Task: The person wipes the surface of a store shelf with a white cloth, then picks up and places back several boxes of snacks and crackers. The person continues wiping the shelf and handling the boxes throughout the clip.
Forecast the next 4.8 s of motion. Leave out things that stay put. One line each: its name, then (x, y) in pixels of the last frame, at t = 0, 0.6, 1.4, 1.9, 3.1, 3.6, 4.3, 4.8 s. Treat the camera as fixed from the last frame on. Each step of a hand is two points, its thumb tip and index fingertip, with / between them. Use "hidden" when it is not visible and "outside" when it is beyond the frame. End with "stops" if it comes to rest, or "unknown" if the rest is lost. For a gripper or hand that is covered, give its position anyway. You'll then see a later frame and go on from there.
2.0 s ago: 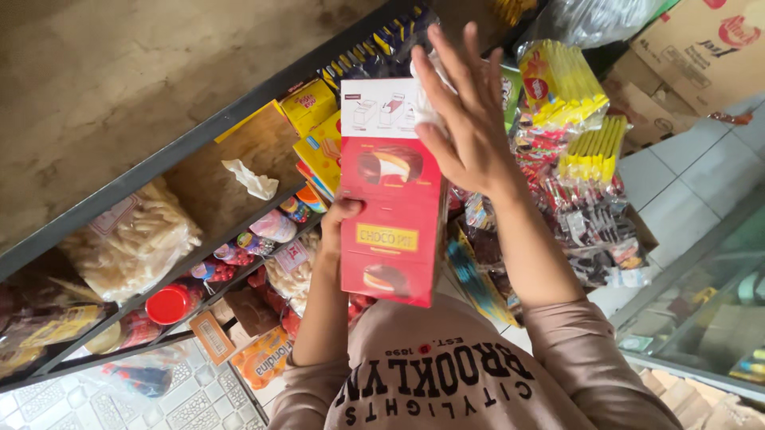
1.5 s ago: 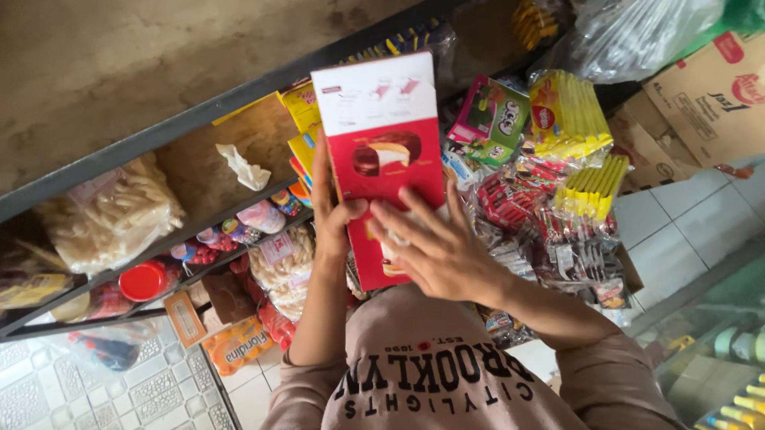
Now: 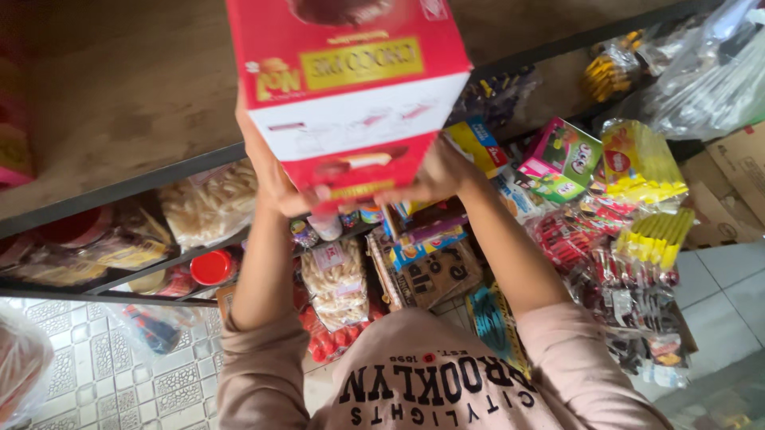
red Choco Pie box: (347, 102) (186, 78) (76, 68) (28, 49) (30, 7) outside stops
left hand: (322, 186)/(252, 86) (166, 131)/(64, 52) (116, 137)/(52, 70) (107, 86)/(39, 26) (93, 52)/outside (123, 78)/(97, 56) (153, 91)/(144, 91) (220, 113)/(208, 98)
right hand: (382, 205)/(370, 135) (237, 146)/(224, 60) (171, 112)/(104, 49) (163, 113)/(104, 59) (137, 99)/(107, 57) (148, 103)/(114, 54) (149, 85)/(147, 83) (239, 120)/(241, 109)

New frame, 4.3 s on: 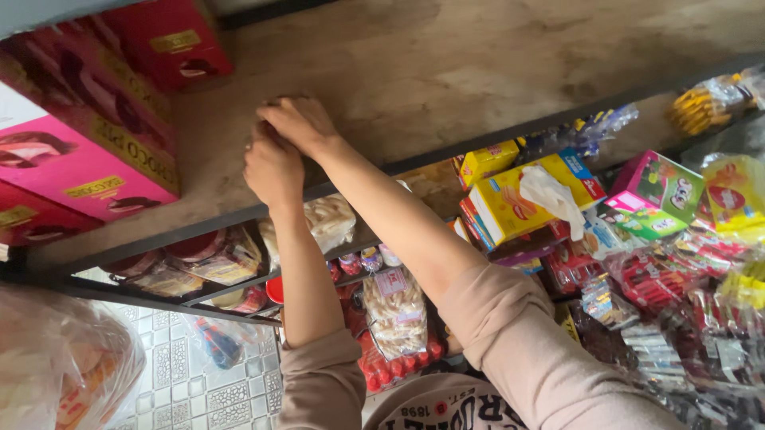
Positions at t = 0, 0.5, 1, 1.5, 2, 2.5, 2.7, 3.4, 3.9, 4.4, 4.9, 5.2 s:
white wiping cloth: (551, 197) (551, 197) (548, 177) (486, 184) (542, 151) (516, 189) (555, 172) (508, 191) (521, 160) (560, 177) (491, 180) (567, 190)
yellow Nabati wafer box: (532, 197) (532, 197) (544, 189) (535, 183) (526, 184) stops
left hand: (277, 126)/(269, 126) (336, 148)/(329, 135) (505, 231)/(487, 178) (497, 217)/(471, 171) (505, 228)/(468, 172) (500, 228)/(457, 176) (502, 229)/(460, 175) (499, 226)/(461, 175) (500, 229)/(463, 173) (499, 229)/(465, 173) (497, 222)/(463, 171) (500, 211)/(478, 177)
right hand: (270, 120)/(268, 118) (351, 154)/(354, 144) (539, 191)/(540, 176) (483, 211)/(479, 194) (533, 174)/(537, 152) (517, 214)/(510, 198) (545, 191)/(547, 184) (513, 213)/(501, 201) (509, 184)/(501, 165) (557, 198)/(545, 181) (489, 201)/(479, 187) (566, 211)/(562, 193)

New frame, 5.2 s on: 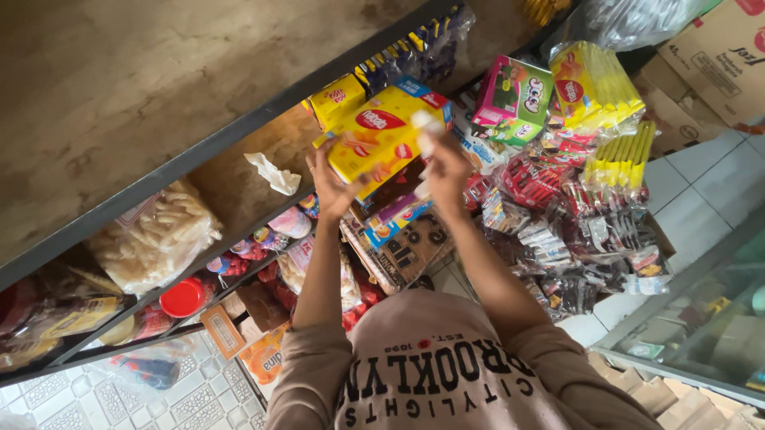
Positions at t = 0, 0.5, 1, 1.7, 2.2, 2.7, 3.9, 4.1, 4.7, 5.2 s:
white wiping cloth: (426, 131) (399, 120) (451, 63) (421, 138) hidden hidden (351, 171) stops
yellow Nabati wafer box: (382, 134) (404, 110) (403, 108) (356, 130) (371, 154) (400, 124) (115, 82) (23, 114) outside outside
left hand: (367, 173)/(333, 140) (346, 167)/(379, 140) (339, 171)/(386, 147) (292, 204)/(334, 166) (371, 230)/(330, 203) (406, 238)/(356, 209) (96, 232)/outside (50, 230)/outside outside outside
right hand: (435, 152)/(424, 134) (404, 160)/(385, 142) (448, 110)/(428, 86) (436, 129)/(428, 107) (407, 129)/(412, 115) (458, 153)/(431, 123) (56, 216)/(32, 95) (1, 238)/outside outside (2, 176)/outside

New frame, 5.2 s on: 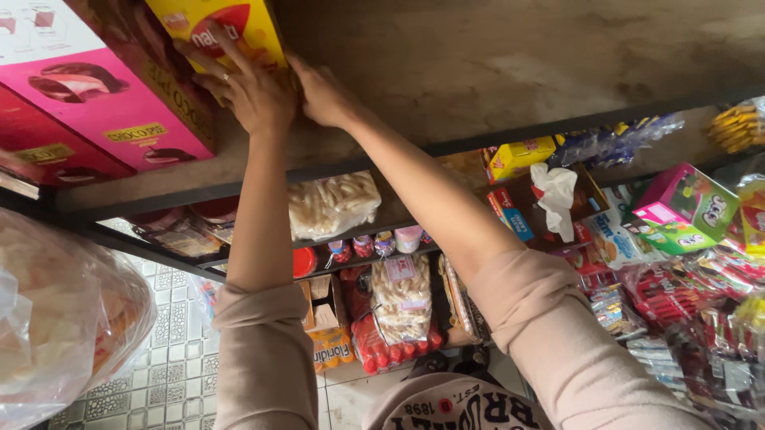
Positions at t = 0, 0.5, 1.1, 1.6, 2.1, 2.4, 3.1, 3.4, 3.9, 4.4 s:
white wiping cloth: (555, 197) (555, 197) (555, 197) (555, 197) (555, 197) (555, 197) (563, 172) (560, 182) (522, 189) (565, 168)
yellow Nabati wafer box: (225, 36) (225, 20) (225, 17) (222, 25) (222, 25) (222, 25) (222, 25) (222, 25) hidden hidden
brown Nabati wafer box: (546, 208) (546, 208) (546, 208) (546, 208) (546, 208) (546, 208) (546, 208) (546, 208) (552, 189) (547, 190)
left hand: (277, 62)/(207, 25) (273, 81)/(236, 40) (281, 82)/(245, 44) (275, 90)/(265, 77) (349, 131)/(343, 123) (437, 140)/(433, 119) (521, 210)/(487, 184) (501, 208)/(472, 187) (494, 200)/(474, 185) (495, 198)/(475, 182)
right hand: (307, 97)/(288, 53) (294, 91)/(278, 41) (292, 85)/(274, 40) (300, 102)/(285, 76) (369, 138)/(358, 120) (443, 151)/(441, 131) (543, 203)/(547, 185) (554, 209)/(559, 188) (513, 200)/(507, 186) (560, 177)/(564, 161)

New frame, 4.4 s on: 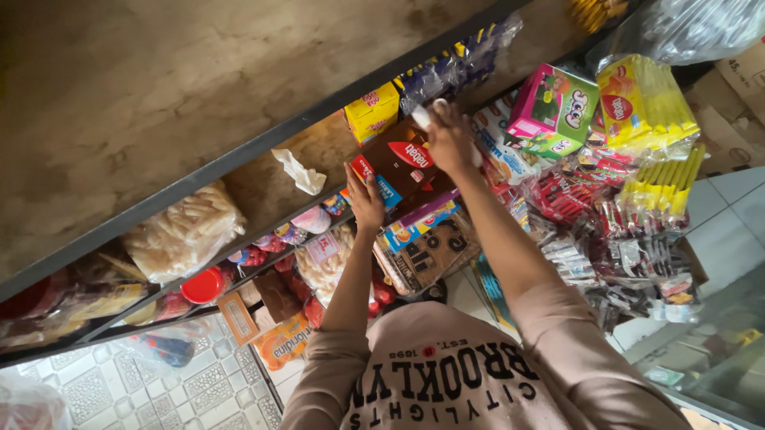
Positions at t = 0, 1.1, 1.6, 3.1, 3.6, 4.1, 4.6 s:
white wiping cloth: (430, 117) (472, 192) (407, 194) hidden (485, 212) (428, 149) (437, 203)
brown Nabati wafer box: (406, 161) (425, 176) (431, 191) (466, 206) (397, 183) (421, 216) (405, 200)
left hand: (369, 176)/(345, 163) (395, 189)/(358, 170) (418, 220)/(391, 192) (408, 244)/(393, 197) (370, 192)/(341, 160) (393, 215)/(363, 160) (361, 208)/(343, 167)
right hand: (431, 126)/(430, 106) (484, 144)/(478, 149) (423, 210)/(414, 198) (514, 162)/(501, 152) (467, 234)/(468, 217) (422, 189)/(408, 158) (388, 238)/(374, 216)

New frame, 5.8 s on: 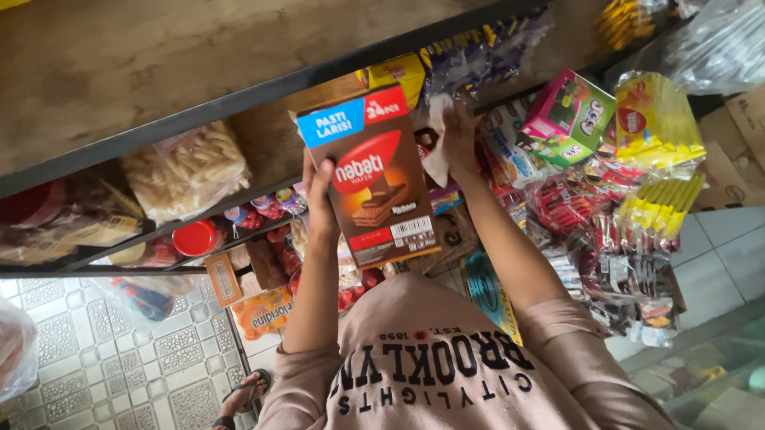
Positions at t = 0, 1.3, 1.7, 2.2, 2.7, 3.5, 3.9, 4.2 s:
white wiping cloth: (438, 141) (418, 158) (418, 158) (418, 158) (415, 142) (406, 178) (423, 193) (440, 155)
brown Nabati wafer box: (371, 177) (359, 134) (323, 194) (320, 211) (320, 227) (393, 191) (417, 179) (432, 191)
left hand: (326, 166)/(321, 137) (376, 194)/(308, 161) (375, 237)/(297, 236) (321, 262)/(240, 224) (350, 260)/(260, 235) (410, 231)/(363, 181) (434, 215)/(404, 169) (448, 227)/(432, 180)
right hand: (446, 112)/(447, 102) (383, 209)/(392, 170) (326, 248)/(334, 189) (341, 215)/(328, 182) (405, 148)/(418, 121) (418, 210)/(420, 196) (428, 195)/(416, 160) (445, 146)/(435, 118)

